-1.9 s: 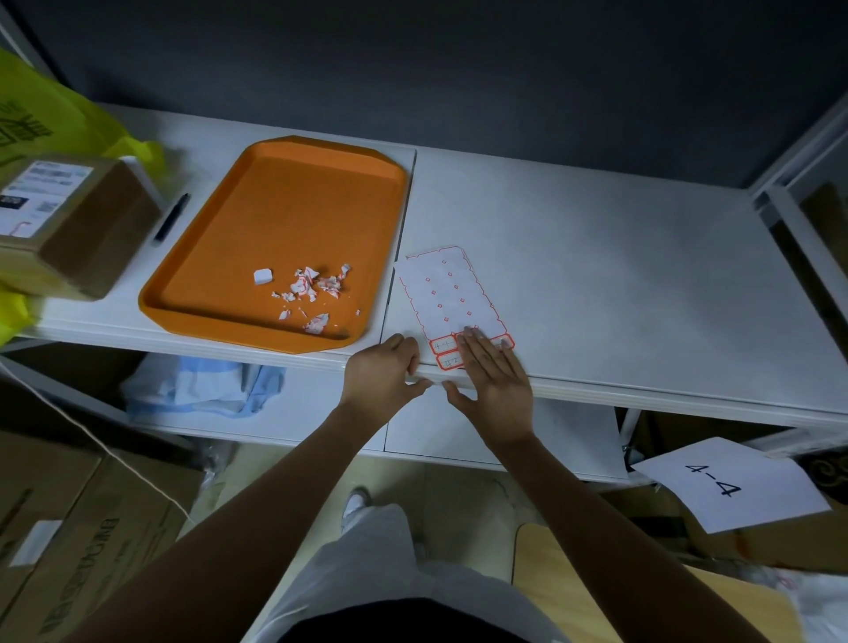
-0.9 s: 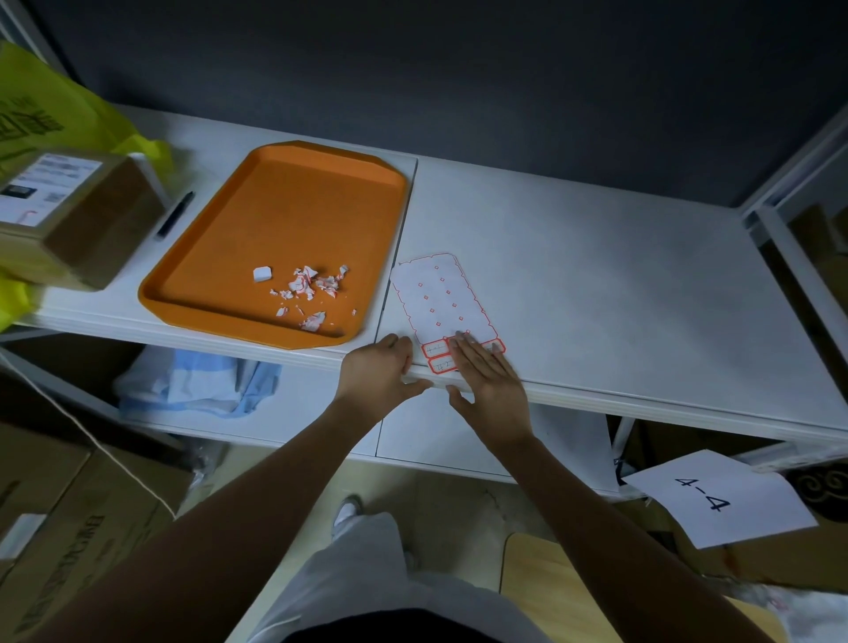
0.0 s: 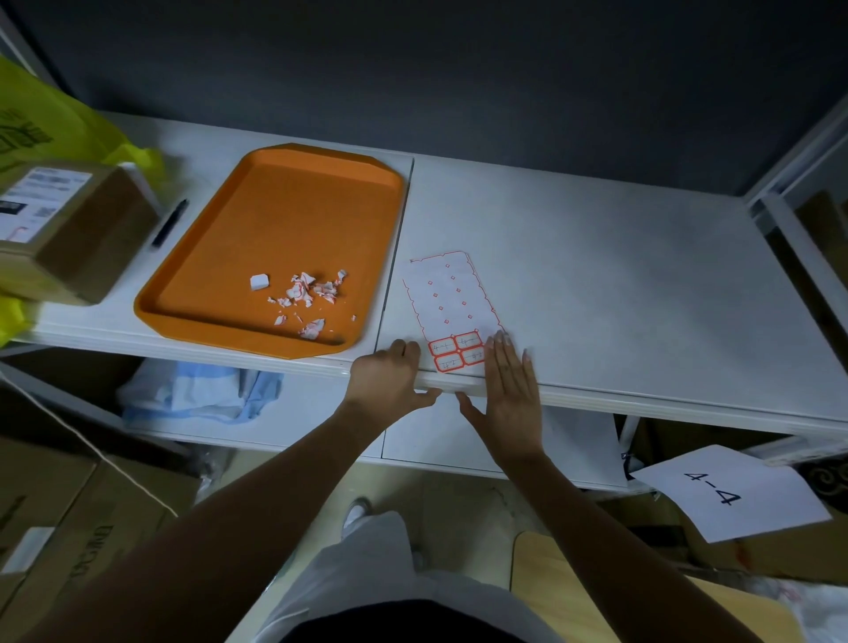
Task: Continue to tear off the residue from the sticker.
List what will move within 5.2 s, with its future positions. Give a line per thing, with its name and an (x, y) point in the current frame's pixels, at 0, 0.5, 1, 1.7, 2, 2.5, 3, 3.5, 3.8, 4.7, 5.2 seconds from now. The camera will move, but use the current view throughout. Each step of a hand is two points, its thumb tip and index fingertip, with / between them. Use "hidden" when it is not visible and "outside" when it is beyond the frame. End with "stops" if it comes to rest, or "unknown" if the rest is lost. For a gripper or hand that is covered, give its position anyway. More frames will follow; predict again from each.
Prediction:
tiny scrap of sticker residue: hidden hidden hidden hidden hidden hidden (428, 398) (427, 400) (426, 401) (429, 382) (405, 341)
left hand: (438, 385)/(414, 343) (436, 385)/(416, 342) (430, 387)/(416, 348) (438, 394)/(442, 389) (434, 403)/(444, 387) (427, 405)/(441, 387) (430, 408)/(446, 388) (424, 403)/(440, 381) (423, 404)/(441, 385) (428, 374)/(436, 374) (397, 340)/(402, 330)
right hand: (458, 386)/(492, 343) (444, 386)/(497, 344) (442, 383)/(497, 342) (443, 387)/(495, 342) (438, 382)/(498, 340) (445, 382)/(497, 341) (436, 382)/(490, 342) (449, 379)/(499, 340) (429, 375)/(493, 337) (431, 376)/(465, 334) (405, 342)/(426, 309)

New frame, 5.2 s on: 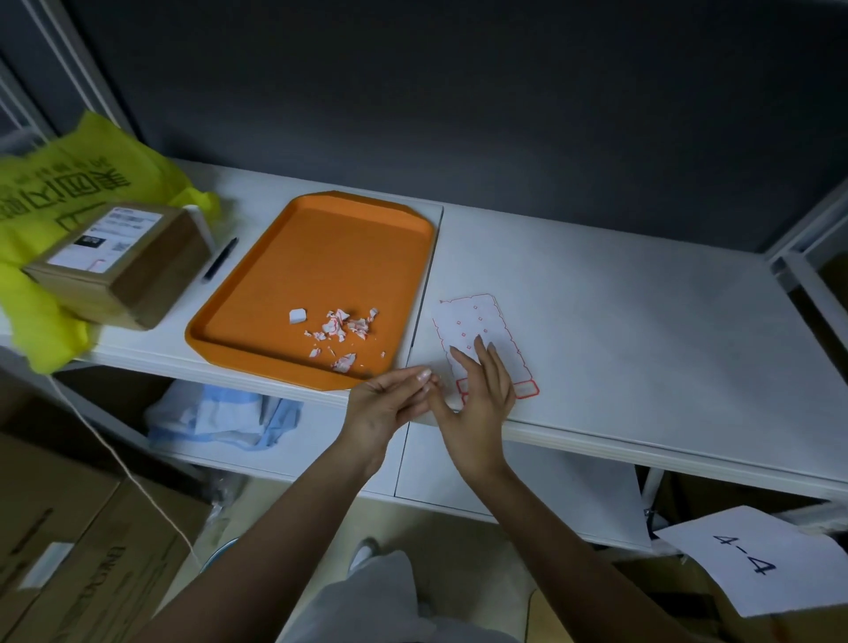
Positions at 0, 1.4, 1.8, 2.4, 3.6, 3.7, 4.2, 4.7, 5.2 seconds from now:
white sticker sheet with red-bordered labels: (482, 343) (488, 333) (495, 331) (498, 338) (507, 357) (507, 357) (498, 359) (493, 359) (488, 355)
small red-bordered label: (526, 388) hidden (519, 359) (522, 364) (517, 397) (516, 402) (513, 407) stops
left hand: (426, 378)/(430, 368) (370, 310)/(373, 318) (507, 368)/(505, 337) (527, 367)/(527, 350) (525, 403)/(514, 383) (525, 408)/(514, 384) (520, 409)/(511, 382) (515, 412)/(505, 387) (516, 413)/(506, 390)
right hand: (432, 379)/(453, 349) (514, 360)/(513, 372) (529, 342)/(507, 352) (528, 368)/(545, 354) (522, 394)/(525, 392) (523, 399)/(524, 398) (517, 404)/(522, 402) (514, 407)/(515, 410) (508, 405)/(513, 406)

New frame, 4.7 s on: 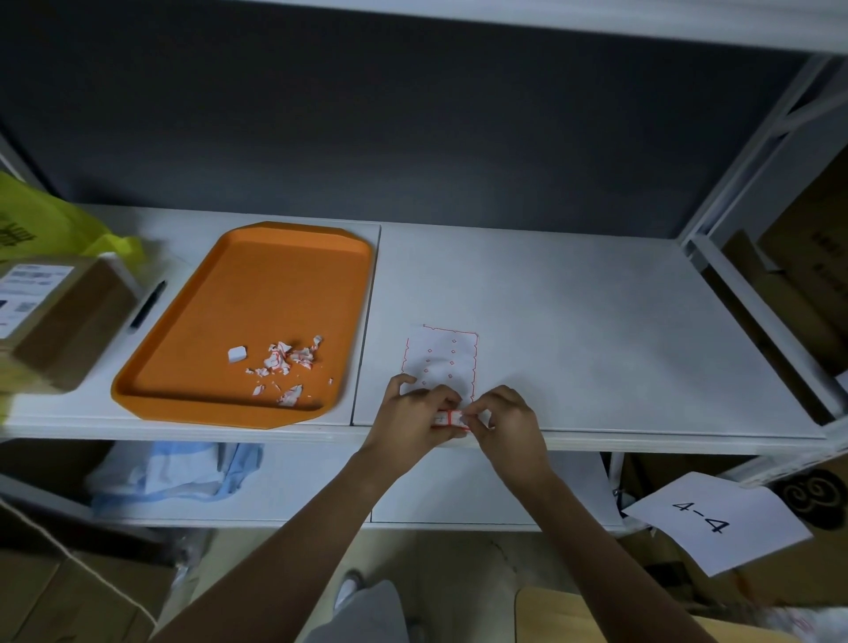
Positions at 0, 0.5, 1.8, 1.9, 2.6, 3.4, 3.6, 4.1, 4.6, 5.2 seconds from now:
small red-bordered label: (461, 418) (461, 418) (444, 439) (438, 443) (486, 460) (525, 447) (526, 446) (530, 445) stops
left hand: (466, 421)/(455, 397) (467, 422)/(456, 400) (438, 452)/(429, 438) (433, 453)/(423, 447) (481, 460)/(473, 461) (520, 449)/(512, 449) (521, 448)/(513, 448) (516, 458)/(500, 465) (512, 460)/(495, 470) (507, 461)/(494, 472)
right hand: (466, 416)/(467, 419) (460, 415)/(465, 415) (451, 444)/(454, 443) (443, 448)/(447, 448) (497, 463)/(501, 462) (537, 446)/(547, 447) (538, 444)/(550, 448) (551, 443)/(567, 446) (551, 442)/(563, 446) (546, 448)/(564, 451)

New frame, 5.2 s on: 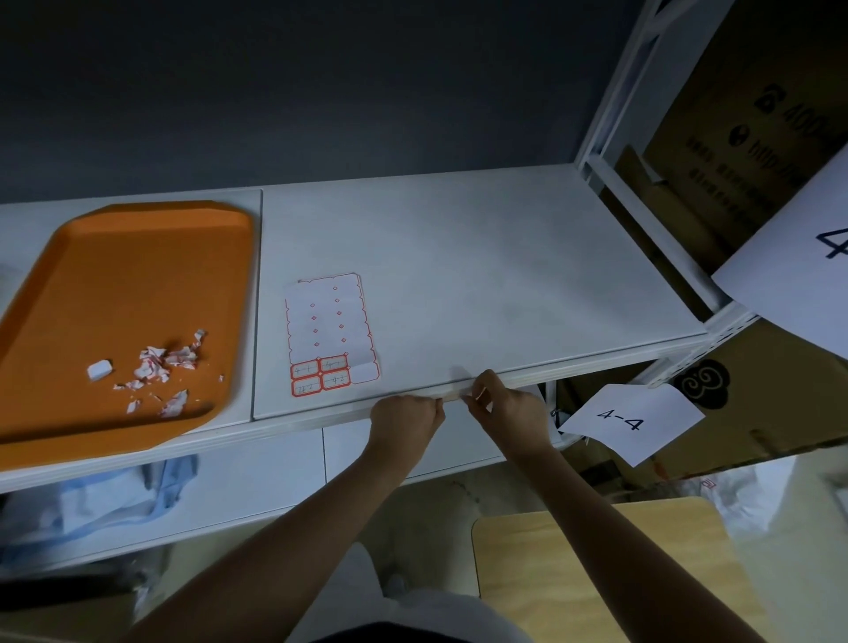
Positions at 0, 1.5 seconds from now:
left hand: (428, 418)/(414, 433) (415, 441)/(401, 443)

